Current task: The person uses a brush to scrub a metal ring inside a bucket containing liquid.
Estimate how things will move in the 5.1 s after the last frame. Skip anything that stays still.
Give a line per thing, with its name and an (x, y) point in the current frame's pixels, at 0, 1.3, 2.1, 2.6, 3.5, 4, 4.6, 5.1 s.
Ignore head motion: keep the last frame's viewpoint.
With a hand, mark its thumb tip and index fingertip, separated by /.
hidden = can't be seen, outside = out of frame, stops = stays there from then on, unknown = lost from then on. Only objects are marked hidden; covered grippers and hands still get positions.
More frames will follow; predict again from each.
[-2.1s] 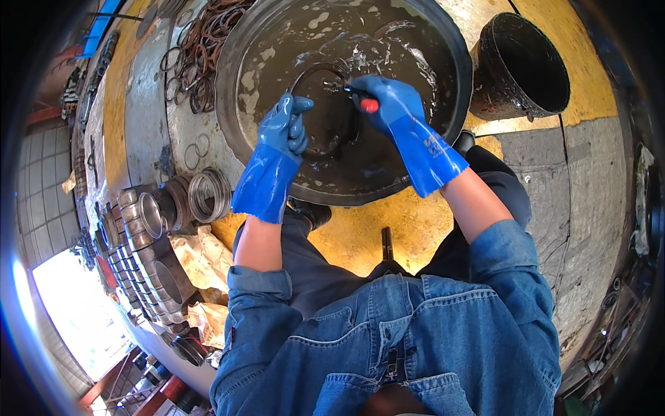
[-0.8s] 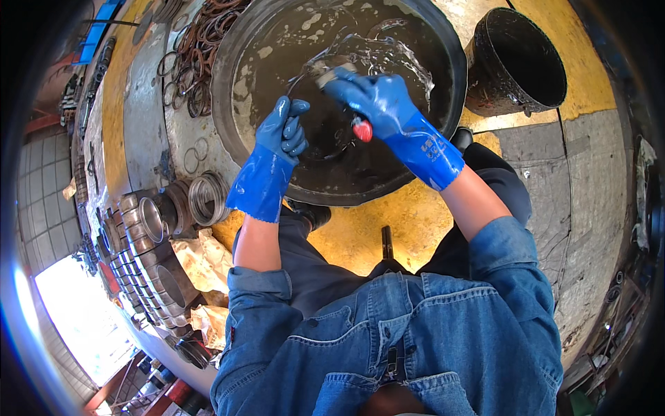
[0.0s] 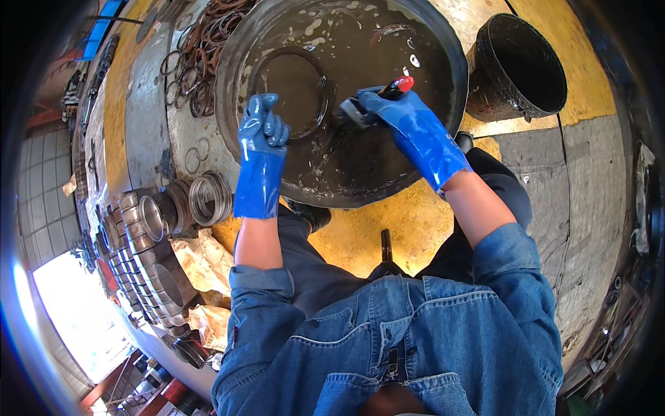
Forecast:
paintbrush with red-tipped black handle: (374, 101) (372, 101) (345, 129) (358, 104) (350, 99) (387, 99) (392, 80) (437, 70)
dark metal ring: (290, 95) (313, 110) (312, 98) (321, 105) (316, 112) (295, 87) (324, 85) (363, 84)
left hand: (253, 101)/(273, 100) (293, 101)/(294, 100) (288, 98)/(295, 92) (304, 102)/(309, 97) (328, 122)/(326, 104) (251, 104)/(258, 87) (284, 93)/(294, 81) (331, 111)/(340, 109)
right hand: (359, 96)/(356, 103) (369, 108)/(367, 100) (338, 120)/(331, 120) (361, 107)/(346, 84) (332, 104)/(332, 95) (387, 82)/(382, 82) (394, 70)/(387, 74) (426, 65)/(422, 63)

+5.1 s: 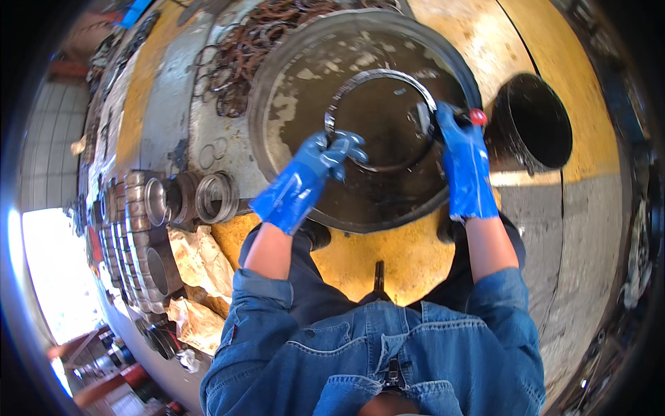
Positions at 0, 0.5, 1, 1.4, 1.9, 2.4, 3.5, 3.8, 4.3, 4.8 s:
paintbrush with red-tipped black handle: (449, 118) (454, 113) (412, 139) (384, 184) (384, 178) (384, 128) (403, 110) (412, 130) (345, 160) (377, 167)
dark metal ring: (381, 121) (290, 29) hidden hidden hidden hidden hidden hidden hidden hidden
rusty brown metal ring: hidden hidden hidden hidden hidden (340, 150) (346, 136) (357, 133) (326, 137) (338, 142)
left hand: (349, 140)/(356, 140) (248, 58)/(268, 57) (371, 108)/(367, 106) (402, 96)/(386, 85) (373, 98)/(368, 90) (320, 144)/(322, 142) (340, 150)/(334, 140) (340, 140)/(337, 132) (315, 136)/(324, 125) (319, 135)/(326, 133)
right hand: (440, 112)/(437, 109) (456, 103)/(447, 99) (406, 140)/(413, 138) (396, 186)/(397, 181) (389, 184)/(390, 180) (371, 131)/(365, 126) (394, 103)/(390, 111) (402, 123)/(404, 130) (333, 161)/(324, 149) (374, 168)/(375, 167)

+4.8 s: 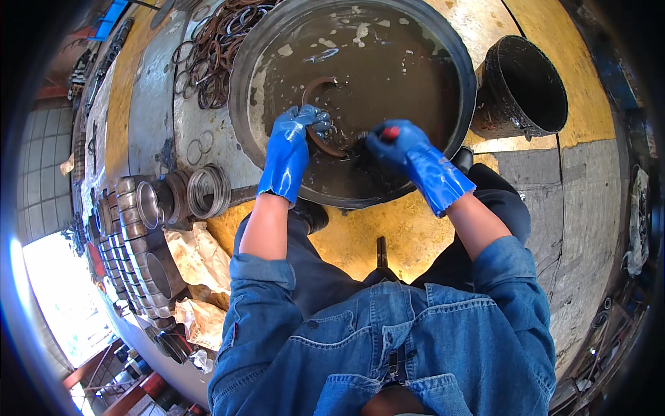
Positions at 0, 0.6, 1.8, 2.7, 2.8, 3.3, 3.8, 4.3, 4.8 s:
paintbrush with red-tipped black handle: (374, 140) (374, 111) (356, 129) (373, 113) (373, 119) (359, 126) (366, 109) (361, 129) (370, 110)
rusty brown metal ring: (330, 118) (313, 103) (321, 104) (337, 112) (338, 108) (338, 108) (336, 113) (337, 103) (339, 110)
left hand: (310, 112)/(317, 109) (285, 102)/(287, 96) (296, 97)/(311, 108) (316, 100)/(328, 115) (316, 100)/(328, 115) (311, 97)/(325, 112) stops
right hand: (371, 141)/(371, 141) (364, 108)/(365, 104) (346, 128)/(345, 135) (365, 118)/(370, 116) (360, 124)/(363, 127) (357, 131)/(358, 125) (367, 113)/(352, 93) (356, 124)/(350, 130) (369, 113)/(362, 93)

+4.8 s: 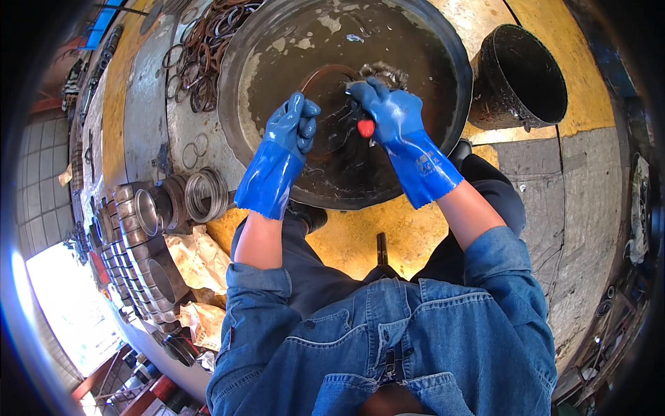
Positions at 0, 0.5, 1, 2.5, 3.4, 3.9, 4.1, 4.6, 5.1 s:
paintbrush with red-tipped black handle: (362, 107) (372, 101) (364, 112) (362, 97) (380, 78) (392, 97) (373, 82) (340, 158) (363, 177)
rusty brown metal ring: (328, 109) (328, 109) (307, 92) (324, 116) (319, 107) (332, 107) (310, 119) (313, 107) (321, 121)
left hand: (295, 98)/(311, 112) (299, 98)/(314, 114) (276, 94)/(291, 106) (333, 123)/(328, 91) (326, 121)/(323, 110) (321, 116)/(324, 112) (290, 94)/(319, 97) (304, 94)/(326, 92) (305, 99)/(324, 98)
right hand: (360, 110)/(352, 90) (361, 106)/(362, 102) (354, 110)/(349, 112) (340, 96)/(342, 96) (366, 76)/(371, 84) (379, 94)/(389, 100) (358, 82)/(363, 80) (339, 158)/(321, 146) (366, 176)/(352, 167)

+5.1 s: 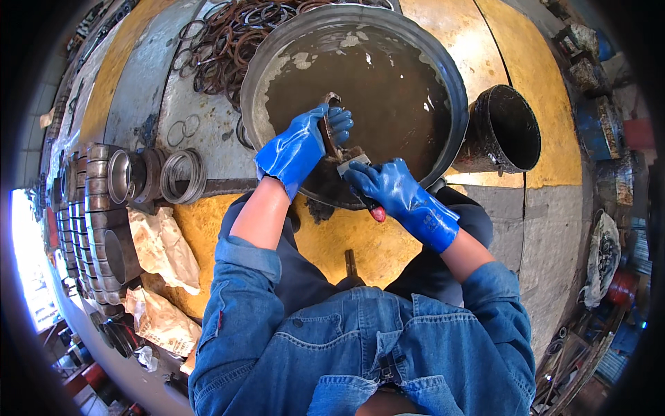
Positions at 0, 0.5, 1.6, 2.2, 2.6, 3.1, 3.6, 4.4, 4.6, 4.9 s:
paintbrush with red-tipped black handle: (362, 184) (397, 132) (390, 134) (372, 130) (369, 125) (367, 131) (373, 136) (397, 124) (391, 131) (387, 128)
rusty brown metal ring: (331, 128) (329, 126) (312, 109) (347, 117) (346, 122) (345, 113) (353, 119) (345, 97) (351, 114) (361, 117)
left hand: (326, 105)/(339, 109) (315, 104)/(321, 105) (270, 94)/(286, 93) (327, 99)/(335, 105) (337, 106)/(342, 112) (335, 98)/(341, 106) (343, 106)/(350, 112) (312, 88)/(317, 87) (343, 110)/(333, 78) (352, 131)/(343, 116)
right hand: (364, 184)/(354, 173) (390, 126)/(390, 123) (384, 126)/(379, 127) (370, 132)/(367, 122) (370, 125)/(370, 113) (358, 133)/(360, 123) (364, 132)/(360, 135) (383, 115)/(379, 126) (380, 127)/(388, 123) (379, 130)/(384, 122)

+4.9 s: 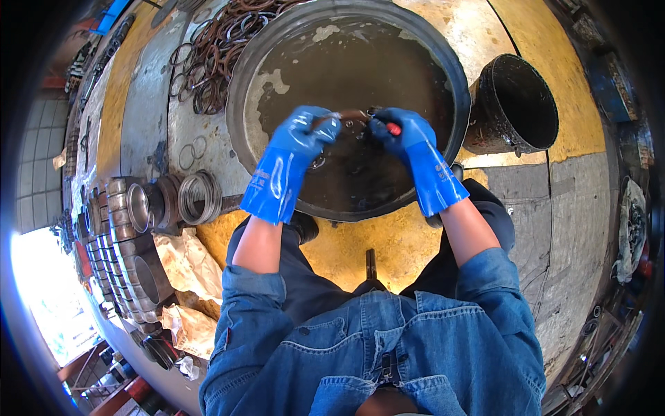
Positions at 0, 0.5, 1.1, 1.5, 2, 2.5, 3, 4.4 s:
paintbrush with red-tipped black handle: (382, 125) (362, 130) (352, 144) (353, 135) (369, 142) (411, 107) (412, 104) (371, 110)
rusty brown metal ring: (351, 119) (332, 119) (339, 116) (329, 121) (332, 116) (348, 122) (358, 147) (323, 135)
left hand: (341, 138)/(331, 122) (313, 104)/(317, 108) (310, 103)/(318, 105) (314, 109)/(320, 112) (317, 109)/(325, 110) (339, 133)/(336, 120) (337, 149)/(347, 134) (304, 121)/(307, 114)
right hand: (373, 129)/(379, 119) (360, 130)/(356, 116) (342, 138)/(342, 135) (355, 130)/(343, 113) (356, 135)/(353, 137) (395, 101)/(394, 99) (393, 103)/(393, 108) (348, 105)/(346, 100)

